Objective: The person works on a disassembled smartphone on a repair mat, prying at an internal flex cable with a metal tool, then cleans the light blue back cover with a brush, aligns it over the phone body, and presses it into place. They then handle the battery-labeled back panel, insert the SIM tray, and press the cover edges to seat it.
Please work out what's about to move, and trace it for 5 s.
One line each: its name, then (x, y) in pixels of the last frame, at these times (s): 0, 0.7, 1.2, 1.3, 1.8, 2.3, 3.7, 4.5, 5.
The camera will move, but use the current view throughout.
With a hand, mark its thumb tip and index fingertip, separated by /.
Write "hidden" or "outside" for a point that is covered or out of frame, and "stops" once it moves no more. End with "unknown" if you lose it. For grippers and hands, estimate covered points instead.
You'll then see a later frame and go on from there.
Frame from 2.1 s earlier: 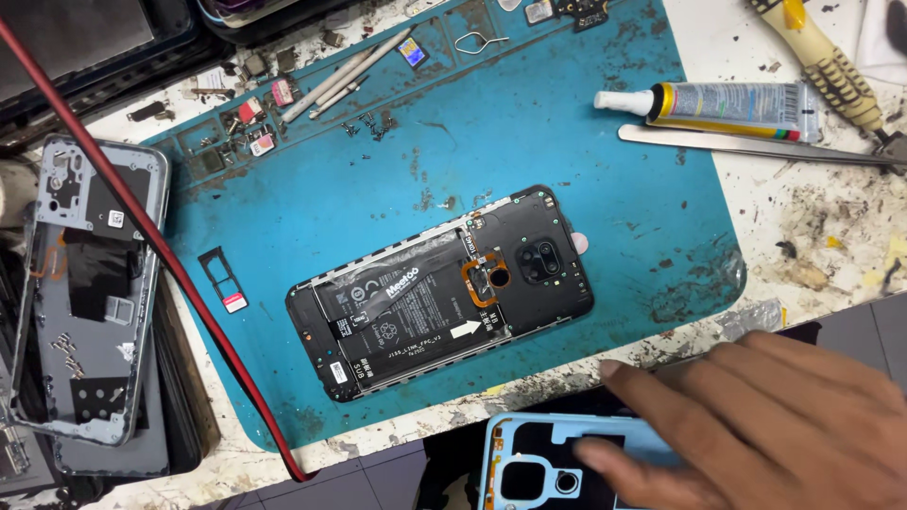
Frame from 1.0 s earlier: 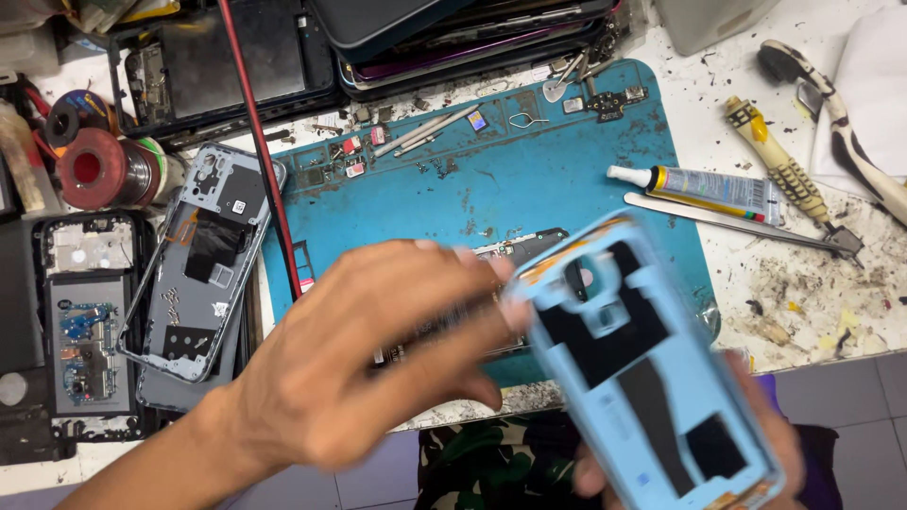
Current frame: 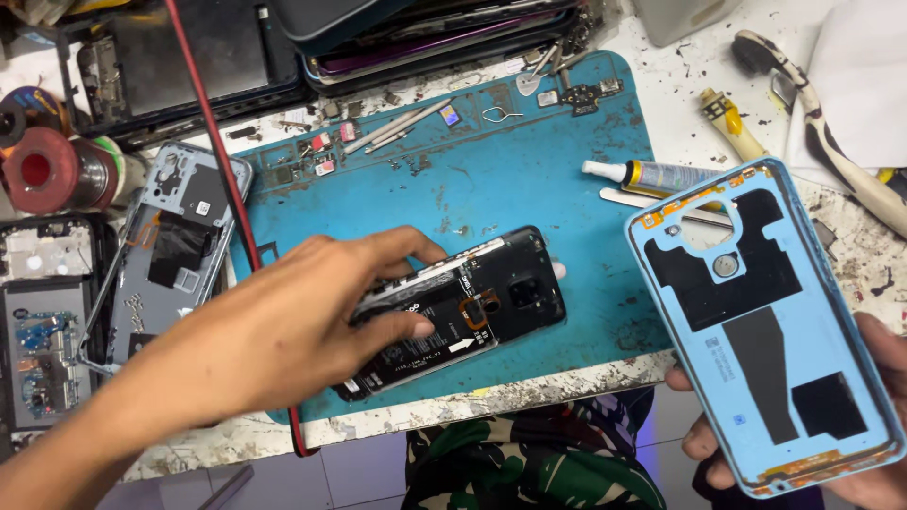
black smartphone body: (446, 315) (321, 390) (334, 388) (344, 382) (410, 404) (510, 432) (550, 461) (535, 449) (430, 378)
light blue phone back cover: (762, 329) (655, 315) (615, 269) (609, 261) (551, 271) (472, 270) (493, 264) stops
left hand: (427, 339)/(429, 259) (295, 435)/(308, 324) (235, 447)/(352, 299) (245, 425)/(369, 291) (325, 462)/(488, 330) (455, 437)/(570, 371) (513, 505)/(600, 413) (483, 496)/(581, 407) (415, 494)/(450, 261)
right hand: (852, 301)/(697, 310) (743, 232)/(659, 281) (661, 203)/(635, 240) (646, 209)/(620, 227) (612, 339)/(582, 174) (633, 349)/(611, 230) (584, 440)/(561, 314) (569, 427)/(537, 268) (691, 332)/(716, 247)

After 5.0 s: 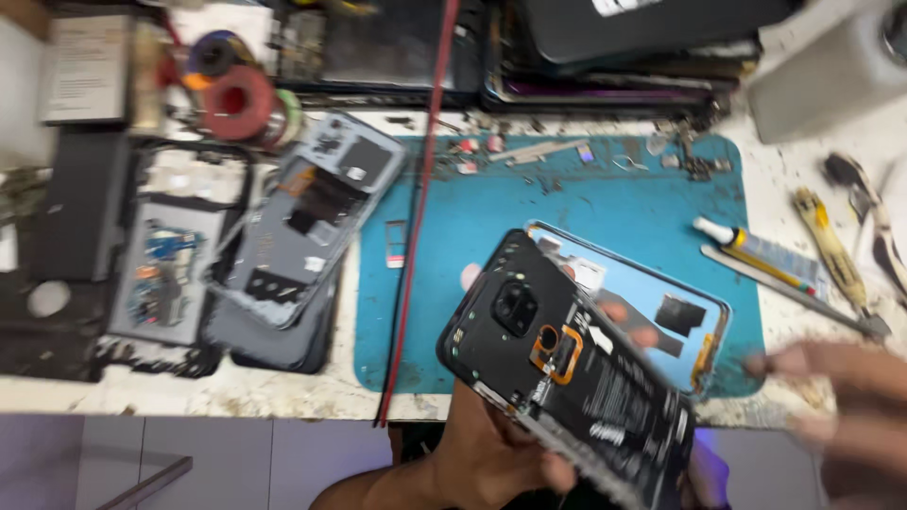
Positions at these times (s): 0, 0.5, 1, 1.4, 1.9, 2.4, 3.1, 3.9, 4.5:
black smartphone body: (570, 371) (608, 406) (727, 488) (713, 456) (601, 315) (643, 352) (877, 408) outside outside
light blue phone back cover: (631, 305) (631, 305) (631, 305) (631, 305) (631, 305) (631, 305) (631, 305) (631, 305) (613, 315)
left hand: (563, 467)/(563, 280) outside/(578, 298) outside outside (586, 333)/(574, 290) (621, 361)/(599, 326) (840, 509)/(868, 409) (521, 361)/(562, 195) (505, 346)/(517, 198)
right hand: (736, 399)/(782, 325) (676, 432)/(709, 417) (822, 506)/(856, 456) (770, 444)/(852, 417) (624, 335)/(753, 313) (633, 353)/(763, 357) (797, 378)/outside outside outside/(897, 358)

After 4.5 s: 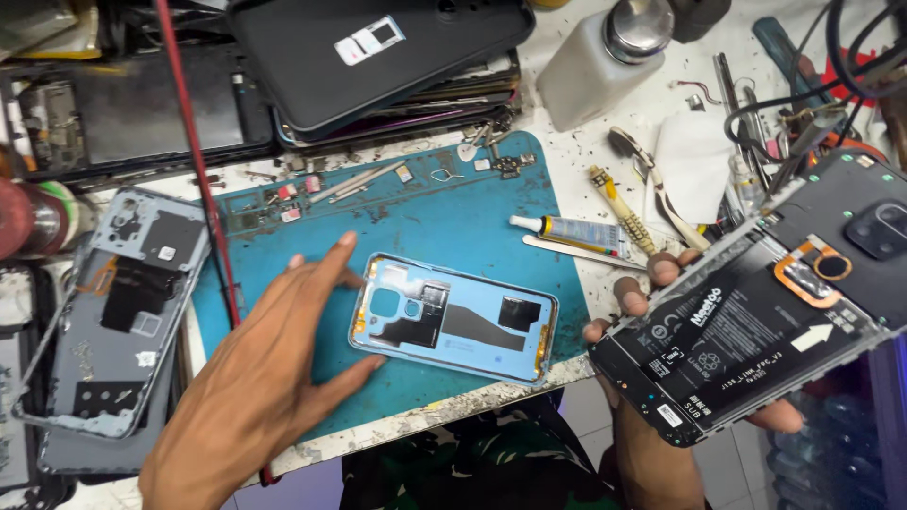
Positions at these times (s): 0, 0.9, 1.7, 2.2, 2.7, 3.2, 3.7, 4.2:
black smartphone body: (758, 300) (734, 366) (728, 418) (715, 417) (706, 386) (678, 334) (529, 354) (486, 334)
light blue phone back cover: (453, 319) (445, 313) (448, 314) (450, 314) (442, 308) (449, 310) (443, 293) (436, 290)
left hand: (375, 366)/(344, 232) (410, 406)/(348, 284) (367, 331)/(388, 281) (394, 331)/(405, 293) (402, 395)/(369, 332) (408, 404)/(340, 304) (408, 419)/(351, 311) (404, 416)/(364, 324)
right hand: (800, 437)/(685, 283) (761, 325)/(721, 283) (757, 360)/(745, 358) (753, 359)/(742, 365) (728, 319)/(707, 313) (647, 326)/(664, 257) (581, 379)/(538, 288) (574, 389)/(526, 308)

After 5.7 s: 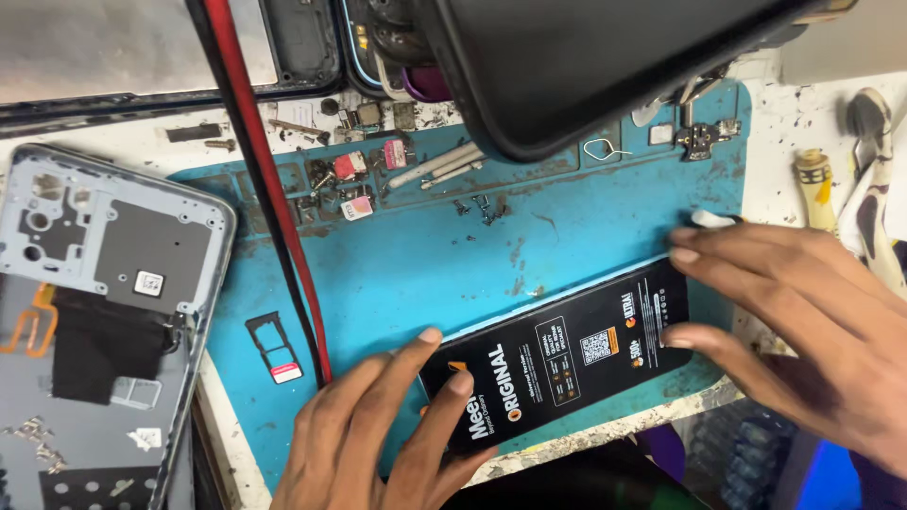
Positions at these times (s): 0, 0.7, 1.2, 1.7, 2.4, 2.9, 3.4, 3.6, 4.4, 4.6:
black smartphone body: (560, 354) (570, 394) (599, 445) (574, 429) (607, 508) outside outside outside outside outside
light blue phone back cover: (546, 302) (565, 375) (597, 423) (572, 421) (603, 491) (556, 505) outside outside outside outside
left hand: (490, 453)/(457, 379) (515, 482)/(498, 420) (558, 488)/(548, 459) outside outside outside outside outside outside outside
right hand: (685, 347)/(690, 259) (654, 363)/(648, 330) (664, 408)/(669, 369) (684, 432)/(682, 397) (686, 475)/(702, 426) (695, 473)/(684, 419) (661, 485)/(675, 435) (609, 497)/(629, 441) outside outside

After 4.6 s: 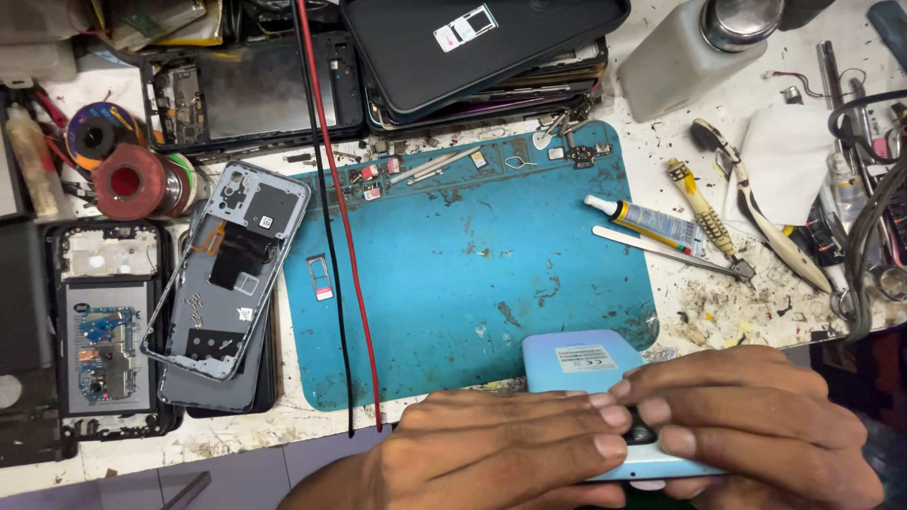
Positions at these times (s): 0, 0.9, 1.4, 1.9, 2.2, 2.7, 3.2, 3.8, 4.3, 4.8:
black smartphone body: (609, 407) (516, 377) (525, 369) (531, 379) (548, 383) (528, 376) (453, 400) (430, 395) (409, 397) (409, 421)
light blue phone back cover: (602, 394) (516, 371) (532, 364) (537, 367) (552, 371) (528, 369) (453, 394) (433, 391) (413, 390) (409, 414)
left hand: (612, 492)/(613, 438) (524, 393)/(534, 359) (508, 383)/(503, 345) (586, 463)/(547, 397) (582, 460)/(549, 399) (545, 451)/(515, 418) (499, 481)/(443, 411) (450, 455)/(417, 403) (405, 447)/(373, 421) (306, 498)/(280, 460)
right hand: (676, 472)/(680, 420) (566, 403)/(586, 363) (585, 377)/(601, 354) (550, 372)/(562, 327) (604, 439)/(618, 372) (600, 427)/(601, 371) (481, 414)/(470, 392) (464, 385)/(460, 346) (472, 389)/(472, 352) (523, 402)/(526, 360)

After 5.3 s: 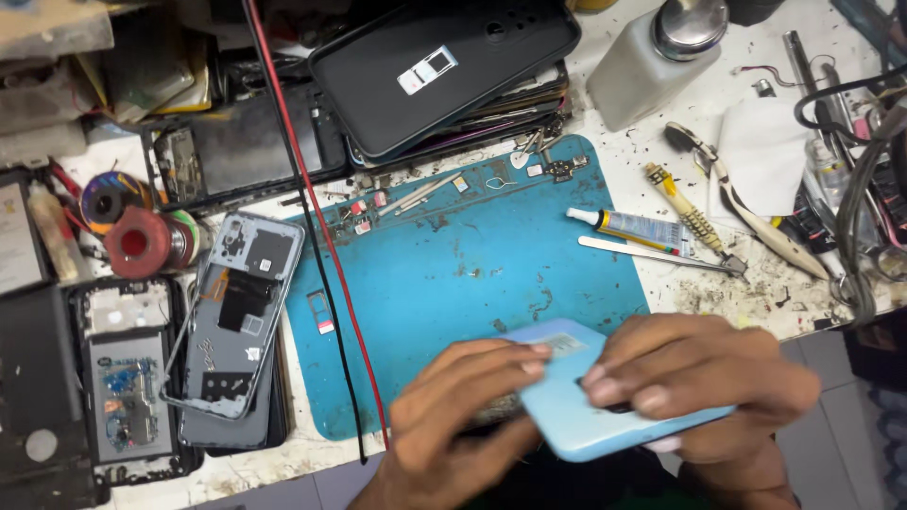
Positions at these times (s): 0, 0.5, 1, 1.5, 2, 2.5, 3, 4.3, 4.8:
black smartphone body: (602, 390) (563, 397) (491, 379) (478, 362) (525, 381) (523, 386) (523, 395) (446, 332) (421, 328)
light blue phone back cover: (595, 385) (559, 386) (491, 379) (478, 362) (525, 381) (523, 386) (523, 395) (446, 329) (426, 267)
left hand: (554, 419)/(536, 366) (606, 479)/(582, 440) (399, 452)/(380, 297) (490, 378)/(454, 306) (538, 411)/(527, 362) (535, 421)/(531, 365) (517, 412)/(520, 364) (372, 359)/(378, 276) (449, 345)/(402, 245)
right hand: (671, 441)/(657, 393) (675, 452)/(662, 420) (538, 375)/(537, 361) (537, 383)/(542, 291) (530, 393)/(524, 331) (550, 368)/(535, 308) (544, 379)/(524, 298) (553, 368)/(546, 344) (549, 391)/(543, 307)

